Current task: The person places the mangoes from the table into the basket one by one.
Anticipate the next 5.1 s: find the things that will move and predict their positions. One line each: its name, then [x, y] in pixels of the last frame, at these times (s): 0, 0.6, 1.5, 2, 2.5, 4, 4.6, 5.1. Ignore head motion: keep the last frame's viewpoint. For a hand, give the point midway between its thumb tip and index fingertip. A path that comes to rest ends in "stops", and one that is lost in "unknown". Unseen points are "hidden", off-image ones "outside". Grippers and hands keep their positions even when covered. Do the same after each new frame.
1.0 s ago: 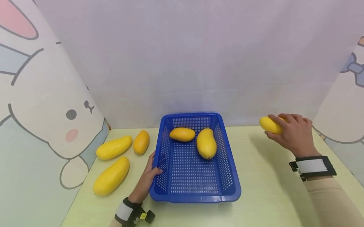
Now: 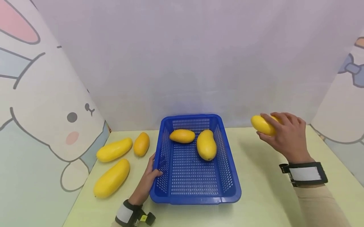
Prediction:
large yellow mango: [268, 125] [264, 126] [257, 128] [252, 129] [245, 132] [224, 141] [210, 142] [197, 143]
right hand: [263, 126] [259, 127] [253, 128] [248, 129] [240, 133] [220, 145] [208, 148] [194, 149]

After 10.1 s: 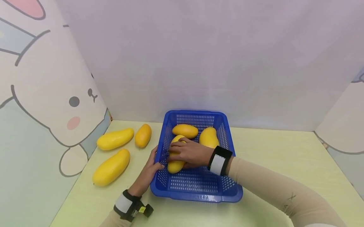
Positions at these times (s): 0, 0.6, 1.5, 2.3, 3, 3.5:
right hand: [177, 165] [177, 165] [177, 166] [177, 166] [175, 160] [177, 143]

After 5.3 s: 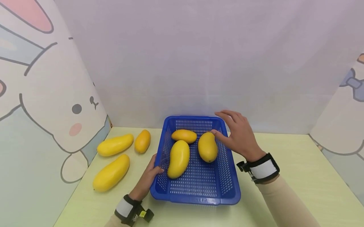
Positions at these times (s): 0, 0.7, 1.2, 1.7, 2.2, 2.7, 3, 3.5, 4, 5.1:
right hand: [217, 123] [228, 130] [233, 132] [236, 132] [234, 133] [226, 136] [223, 140] [223, 143] stops

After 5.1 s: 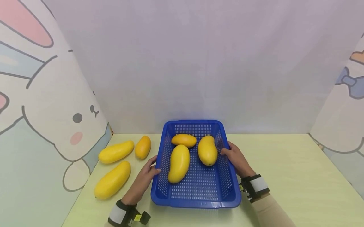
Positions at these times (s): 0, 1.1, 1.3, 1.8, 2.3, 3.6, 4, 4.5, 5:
left hand: [162, 161] [145, 155] [142, 155] [135, 157] [131, 160] [131, 170] [131, 170] [127, 172] [127, 173]

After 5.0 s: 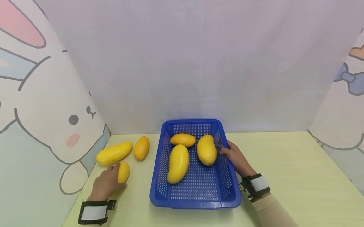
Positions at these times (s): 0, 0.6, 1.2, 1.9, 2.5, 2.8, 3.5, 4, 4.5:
long golden-yellow mango: [112, 180] [113, 178] [115, 174] [119, 170] [122, 167] [123, 166] [134, 166] [140, 168] [155, 166]
left hand: [126, 174] [126, 170] [127, 164] [131, 159] [133, 156] [134, 154] [143, 156] [150, 159] [163, 160]

